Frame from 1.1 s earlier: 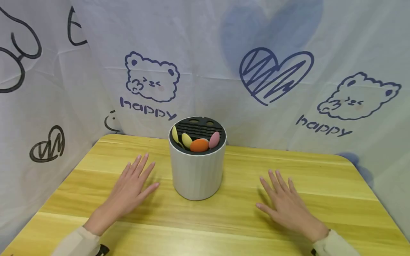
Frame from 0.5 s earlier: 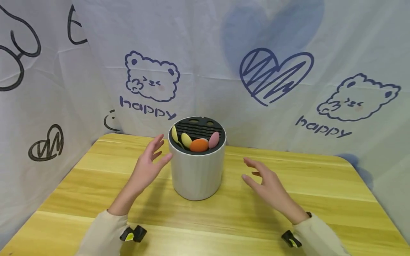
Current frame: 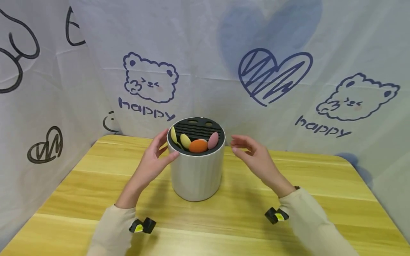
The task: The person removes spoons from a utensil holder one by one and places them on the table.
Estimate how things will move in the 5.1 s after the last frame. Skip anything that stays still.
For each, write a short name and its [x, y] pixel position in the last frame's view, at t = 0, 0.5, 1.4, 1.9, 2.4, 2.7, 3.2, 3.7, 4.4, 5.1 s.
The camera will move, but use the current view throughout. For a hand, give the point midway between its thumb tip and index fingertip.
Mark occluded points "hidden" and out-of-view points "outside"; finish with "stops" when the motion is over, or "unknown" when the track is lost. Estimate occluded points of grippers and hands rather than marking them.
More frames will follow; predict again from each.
pink plastic spoon: [213, 141] [213, 141] [211, 141] [209, 143] [210, 134] [213, 124] [224, 104] [228, 112] [229, 133] [235, 160]
right hand: [229, 143] [223, 135] [212, 137] [212, 140] [214, 131] [218, 118] [230, 92] [232, 92] [232, 119] [234, 140]

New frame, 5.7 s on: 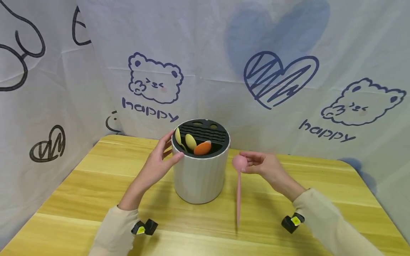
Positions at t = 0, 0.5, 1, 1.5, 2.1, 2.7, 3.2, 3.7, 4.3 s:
pink plastic spoon: [239, 181] [235, 193] [232, 200] [232, 204] [232, 208] stops
right hand: [238, 160] [234, 169] [231, 177] [231, 180] [230, 184] [230, 185] [231, 184] [239, 160] [231, 142]

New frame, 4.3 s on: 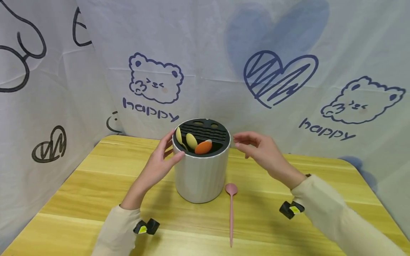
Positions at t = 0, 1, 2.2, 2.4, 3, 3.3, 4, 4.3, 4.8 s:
white plastic spoon: [209, 141] [209, 141] [208, 141] [209, 142] [207, 134] [207, 129] [214, 111] [218, 103] [229, 96]
right hand: [231, 141] [208, 137] [210, 144] [211, 144] [211, 132] [211, 124] [217, 104] [221, 95] [231, 83]

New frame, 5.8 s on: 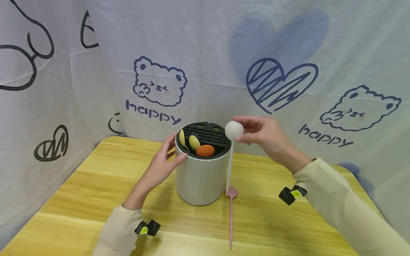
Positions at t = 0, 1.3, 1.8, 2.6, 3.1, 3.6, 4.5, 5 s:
white plastic spoon: [232, 147] [243, 180] [244, 192] [247, 205] [246, 208] [246, 209] stops
right hand: [232, 129] [241, 160] [240, 171] [243, 182] [243, 185] [241, 187] [240, 188] [244, 186]

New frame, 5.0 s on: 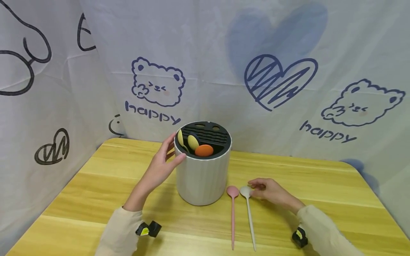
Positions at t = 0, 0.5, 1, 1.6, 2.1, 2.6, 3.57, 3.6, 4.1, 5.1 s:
orange plastic spoon: [204, 150] [204, 150] [204, 150] [204, 150] [204, 150] [204, 150] [204, 146] [204, 145] [203, 137] [210, 115]
right hand: [245, 185] [247, 168] [240, 155] [227, 145] [211, 145] [206, 148] [207, 144] [208, 143] [207, 132] [213, 103]

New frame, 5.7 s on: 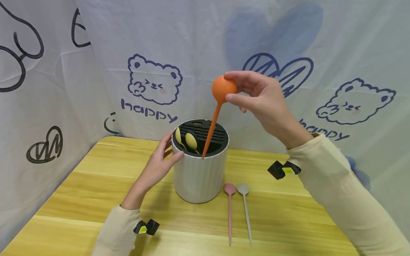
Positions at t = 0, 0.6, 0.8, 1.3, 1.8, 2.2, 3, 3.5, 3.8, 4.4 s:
orange plastic spoon: [219, 105] [225, 123] [230, 131] [233, 150] [242, 167] [248, 177] [258, 193] [259, 203] [259, 204] [258, 206]
right hand: [223, 91] [225, 109] [227, 116] [230, 133] [238, 148] [243, 156] [252, 172] [252, 181] [253, 183] [252, 185]

